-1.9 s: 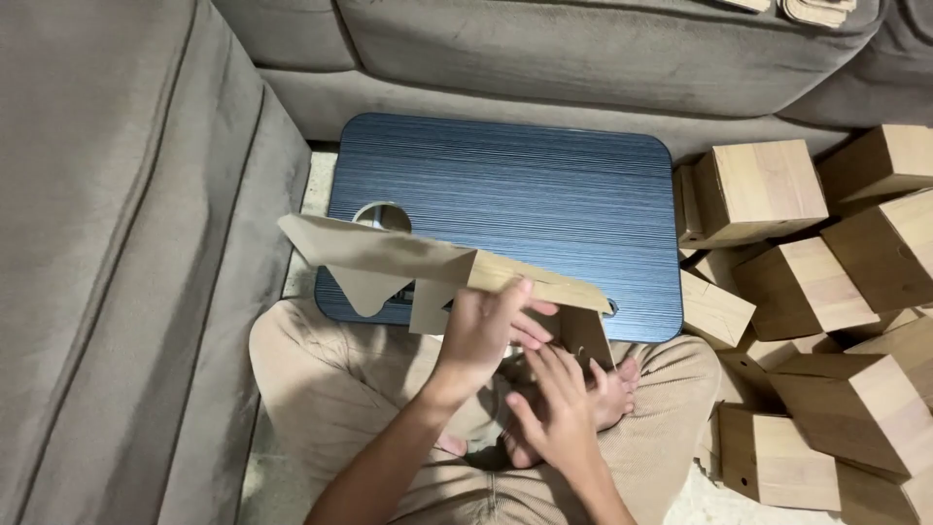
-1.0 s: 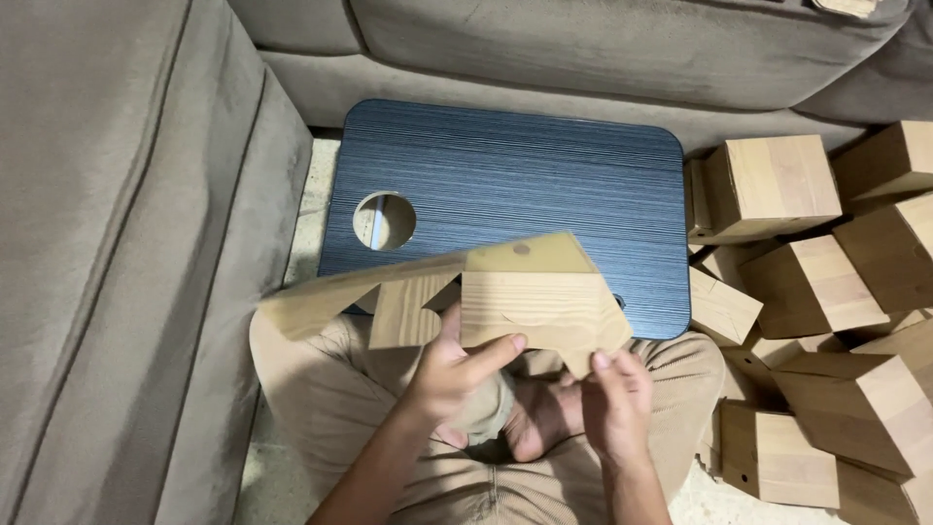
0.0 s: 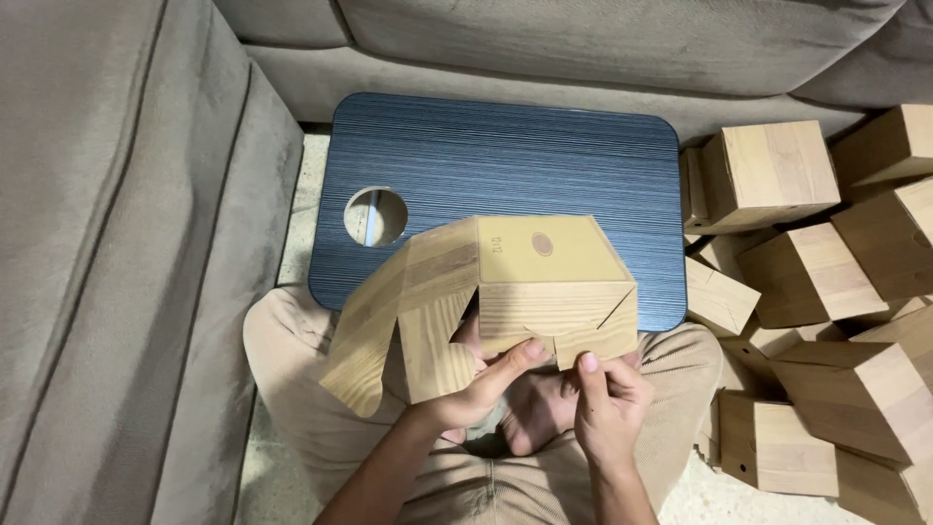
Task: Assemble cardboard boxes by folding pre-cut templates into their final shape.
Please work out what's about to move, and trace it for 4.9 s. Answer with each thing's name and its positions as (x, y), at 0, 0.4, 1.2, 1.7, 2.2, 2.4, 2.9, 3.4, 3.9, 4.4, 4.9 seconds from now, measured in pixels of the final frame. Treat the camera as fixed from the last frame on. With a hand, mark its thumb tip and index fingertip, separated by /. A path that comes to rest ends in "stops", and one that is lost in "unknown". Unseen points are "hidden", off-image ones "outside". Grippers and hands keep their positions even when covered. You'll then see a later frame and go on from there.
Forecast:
wood-grain cardboard box with lid: (503, 299) (519, 300) (562, 232) (556, 247) (561, 234) (559, 236) (562, 246) (570, 320) (537, 293) (564, 305) (570, 309)
left hand: (539, 344)/(534, 290) (559, 370)/(558, 355) (485, 294)/(520, 279) (468, 299)/(499, 283) (481, 299)/(517, 282) (482, 303)/(515, 285) (497, 311)/(510, 289) (497, 268)/(522, 251) (521, 337)/(537, 293) (518, 363)/(525, 321) (545, 379)/(562, 346)
right hand: (583, 355)/(570, 386) (577, 356)/(580, 390) (592, 327)/(611, 307) (580, 309)/(581, 301) (549, 303)/(542, 293) (552, 302)/(540, 289) (530, 307)/(519, 299) (533, 383)/(569, 343) (618, 445)/(584, 357) (631, 374)/(622, 400) (599, 385)/(595, 411)

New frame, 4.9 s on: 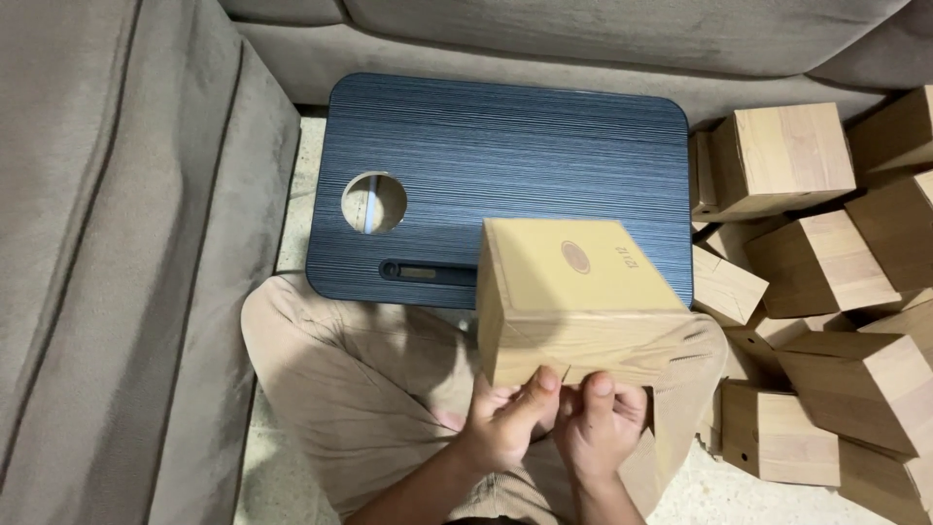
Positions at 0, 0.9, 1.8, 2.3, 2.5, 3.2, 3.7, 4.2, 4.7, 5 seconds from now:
wood-grain cardboard box with lid: (576, 303) (532, 228) (534, 243) (542, 238) stops
left hand: (549, 377)/(567, 342) (461, 270)/(479, 266) (480, 213)/(499, 173) (482, 225)/(495, 190) (479, 229)/(491, 193) (482, 237)/(491, 199) (481, 239)/(493, 200) (484, 238)/(493, 201) (485, 238)/(487, 196) (485, 239)/(487, 195)
right hand: (603, 380)/(599, 406) (465, 434)/(482, 446) (623, 209)/(608, 177) (627, 220)/(606, 193) (622, 217)/(601, 193) (620, 225)/(600, 203) (622, 225)/(604, 197) (626, 224)/(604, 202) (620, 235)/(598, 210) (620, 237)/(599, 213)

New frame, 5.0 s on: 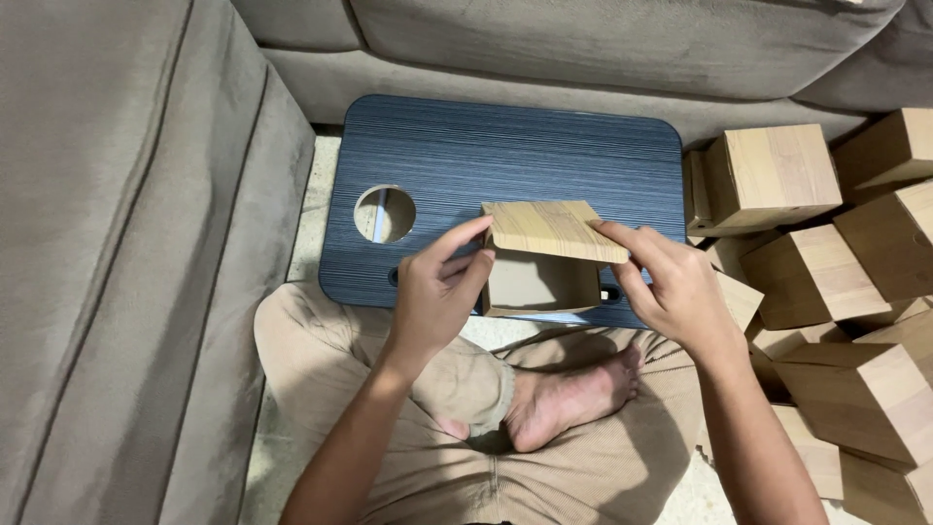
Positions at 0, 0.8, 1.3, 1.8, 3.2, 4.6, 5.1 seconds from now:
wood-grain cardboard box with lid: (545, 255) (539, 234) (536, 223) (537, 221) (759, 295) (780, 361) (820, 330)
left hand: (488, 254)/(490, 213) (502, 306)/(493, 244) (497, 285)/(502, 255) (504, 284)/(503, 259) (495, 315)/(483, 273) stops
right hand: (616, 253)/(596, 230) (587, 293)/(585, 235) (582, 276)/(570, 252) (569, 284)/(566, 255) (693, 332)/(757, 327) (757, 396)/(802, 318) (782, 357)/(807, 294)

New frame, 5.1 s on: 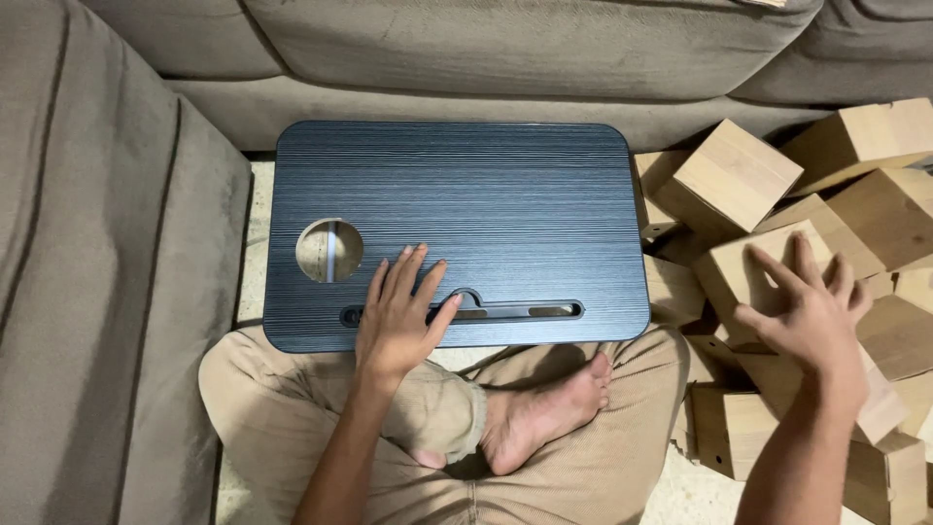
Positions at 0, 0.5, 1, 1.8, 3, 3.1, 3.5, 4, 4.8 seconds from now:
wood-grain cardboard box with lid: (761, 281) (753, 268) (741, 267) stops
flat pre-cut cardboard template: hidden hidden outside outside (609, 214) (604, 248) (525, 213) (476, 217) (445, 223)
left hand: (457, 301)/(442, 261) (458, 301)/(443, 261) (462, 295)/(445, 264) (464, 293)/(449, 266) (480, 315)/(407, 265) (470, 327)/(367, 260) (382, 308)/(394, 288) (474, 257)/(455, 216) (477, 247)/(447, 182)
right hand: (733, 312)/(751, 251) (724, 299)/(737, 247) outside outside unknown

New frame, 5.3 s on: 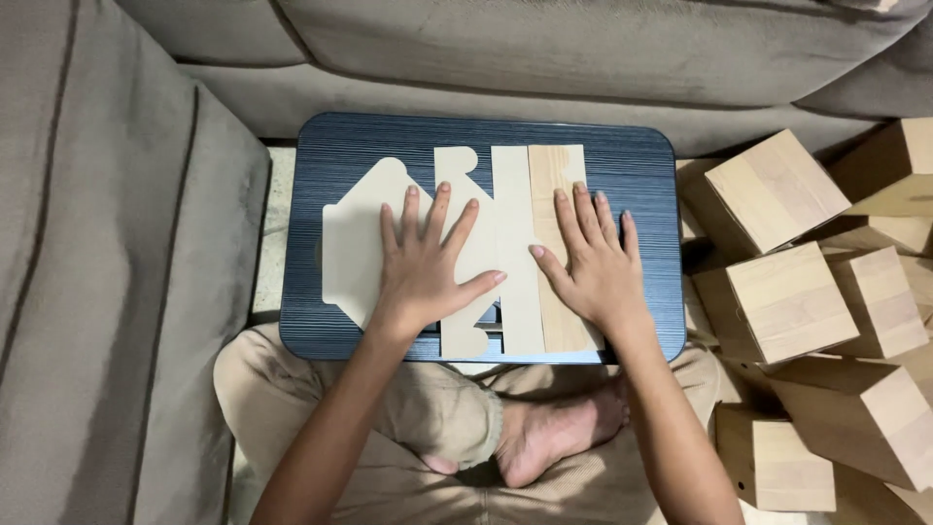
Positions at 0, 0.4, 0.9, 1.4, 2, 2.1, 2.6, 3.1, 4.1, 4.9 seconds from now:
flat pre-cut cardboard template: (469, 251) (490, 254) (511, 263) (493, 272) (542, 252) (533, 247) (473, 257) (466, 261) (450, 250) (442, 248)
left hand: (503, 280)/(474, 207) (523, 277)/(492, 207) (526, 278)/(533, 229) (406, 297)/(421, 266) (464, 269)/(477, 246) (448, 275)/(485, 229) (428, 275)/(434, 242) (473, 337)/(474, 293) (454, 283)/(456, 236) (565, 296)/(540, 211)
right hand: (531, 249)/(556, 195) (635, 229)/(639, 170) (587, 244)/(584, 205) (504, 275)/(518, 223) (638, 225)/(621, 196) (606, 236)/(593, 204) (510, 265)/(512, 219) (512, 262)/(519, 209) (590, 324)/(571, 311) (562, 294)/(589, 216)

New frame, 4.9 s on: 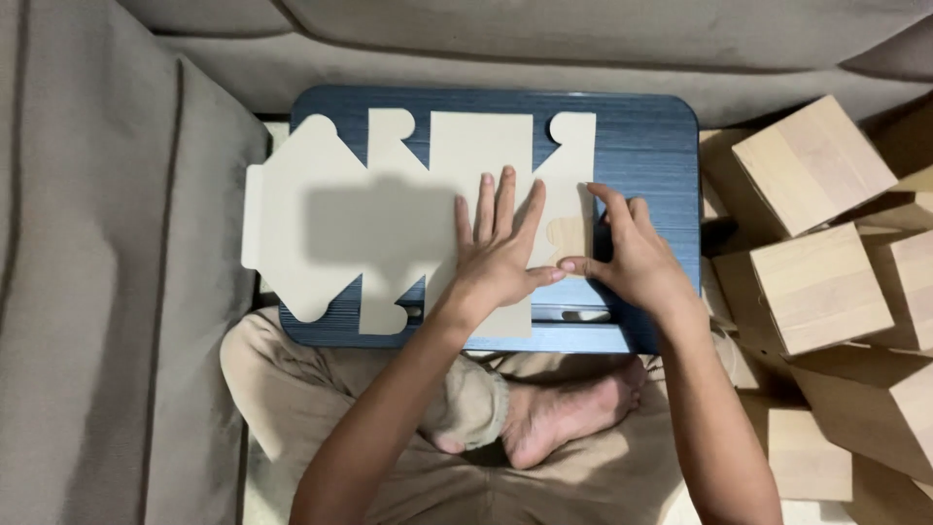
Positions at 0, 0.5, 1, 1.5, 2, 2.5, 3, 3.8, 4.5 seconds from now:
flat pre-cut cardboard template: (434, 223) (445, 214) (440, 202) (438, 204) (461, 205) (453, 188) (452, 195) (480, 209) (508, 244)
left hand: (563, 272)/(538, 183) (576, 274)/(559, 279) (561, 294)/(554, 259) (549, 307)/(536, 239) (503, 290)/(485, 230) (539, 212)/(520, 168) (557, 256)/(527, 229) (556, 335)/(543, 300) (479, 372)/(459, 341)
right hand: (560, 271)/(591, 187) (656, 122)/(615, 132) (562, 207)/(550, 164) (540, 230)/(553, 168) (584, 148)/(577, 115) (537, 137)/(563, 93) (524, 146)/(574, 104) (504, 205)/(492, 157) (546, 231)/(532, 200)

